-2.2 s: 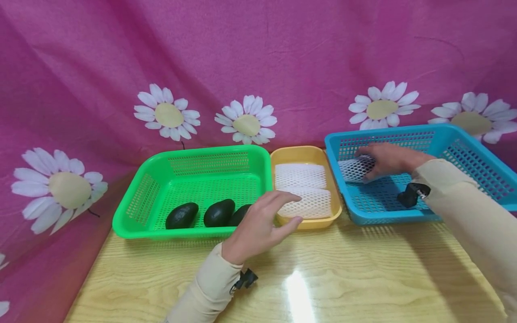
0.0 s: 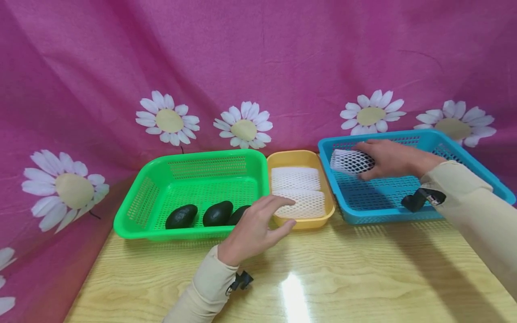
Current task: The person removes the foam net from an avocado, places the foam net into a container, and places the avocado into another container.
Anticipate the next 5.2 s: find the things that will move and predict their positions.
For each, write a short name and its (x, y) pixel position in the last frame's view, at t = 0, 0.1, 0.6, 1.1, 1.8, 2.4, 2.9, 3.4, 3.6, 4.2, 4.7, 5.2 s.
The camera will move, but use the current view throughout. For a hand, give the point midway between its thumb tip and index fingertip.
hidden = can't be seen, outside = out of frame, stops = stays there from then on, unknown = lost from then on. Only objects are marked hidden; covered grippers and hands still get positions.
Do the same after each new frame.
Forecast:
dark avocado: (361, 161) (361, 162) (351, 171) (342, 187) (337, 214) (329, 240) (316, 253) (312, 255) (311, 257) (307, 256) (305, 256) (300, 257)
white foam net: (351, 161) (350, 161) (341, 170) (334, 187) (327, 214) (320, 240) (309, 253) (306, 254) (305, 256) (303, 256) stops
left hand: (297, 211) (297, 212) (295, 213) (290, 214) (296, 224) (295, 233) (290, 238) (290, 240) (290, 243) (291, 248) (292, 254) (293, 254)
right hand: (353, 165) (352, 165) (341, 173) (332, 189) (327, 213) (320, 237) (310, 250) (306, 252) (304, 253) (302, 253) stops

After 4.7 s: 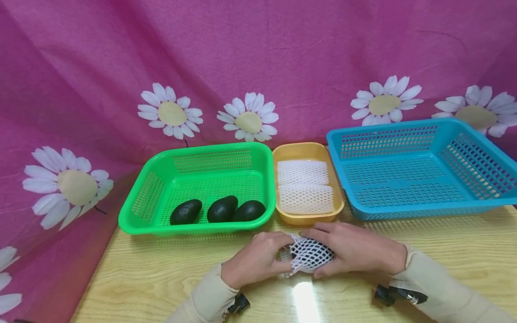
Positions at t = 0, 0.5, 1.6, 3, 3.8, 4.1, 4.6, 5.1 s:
dark avocado: (312, 254) (307, 255) (302, 252) (294, 253) (294, 255) (295, 257) (292, 256) (290, 256)
white foam net: (309, 254) (306, 255) (310, 252) (310, 251) (310, 254) (310, 255) (315, 251) (319, 246)
right hand: (307, 252) (305, 251) (313, 248) (319, 244) (316, 246) (308, 241) (315, 237) (325, 233)

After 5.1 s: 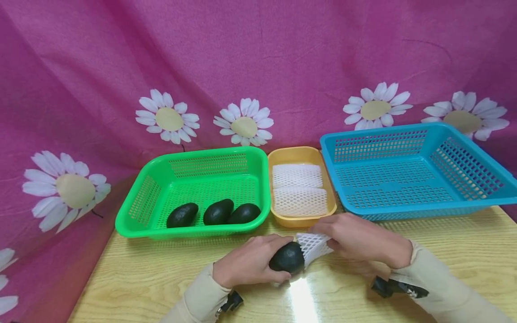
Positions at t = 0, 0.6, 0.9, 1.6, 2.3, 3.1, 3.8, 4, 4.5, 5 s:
white foam net: (313, 247) (313, 244) (314, 241) (307, 226) (297, 192) (289, 173) (289, 175) stops
right hand: (319, 234) (320, 233) (321, 231) (319, 217) (311, 186) (299, 166) (296, 166) (296, 173) (296, 189) (294, 199)

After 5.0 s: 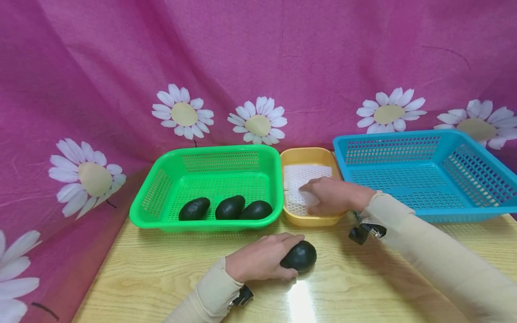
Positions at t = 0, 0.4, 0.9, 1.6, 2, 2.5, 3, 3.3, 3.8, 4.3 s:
dark avocado: (297, 257) (297, 256) (297, 257) (298, 247) (300, 238) (294, 221) (279, 198) (270, 186) (261, 175) (255, 177)
left hand: (301, 249) (303, 251) (305, 252) (306, 243) (309, 235) (303, 219) (289, 199) (279, 186) (269, 177) (261, 182)
right hand: (305, 198) (305, 196) (309, 193) (306, 191) (307, 188) (309, 186) (306, 178) (303, 175) (298, 174) (296, 176)

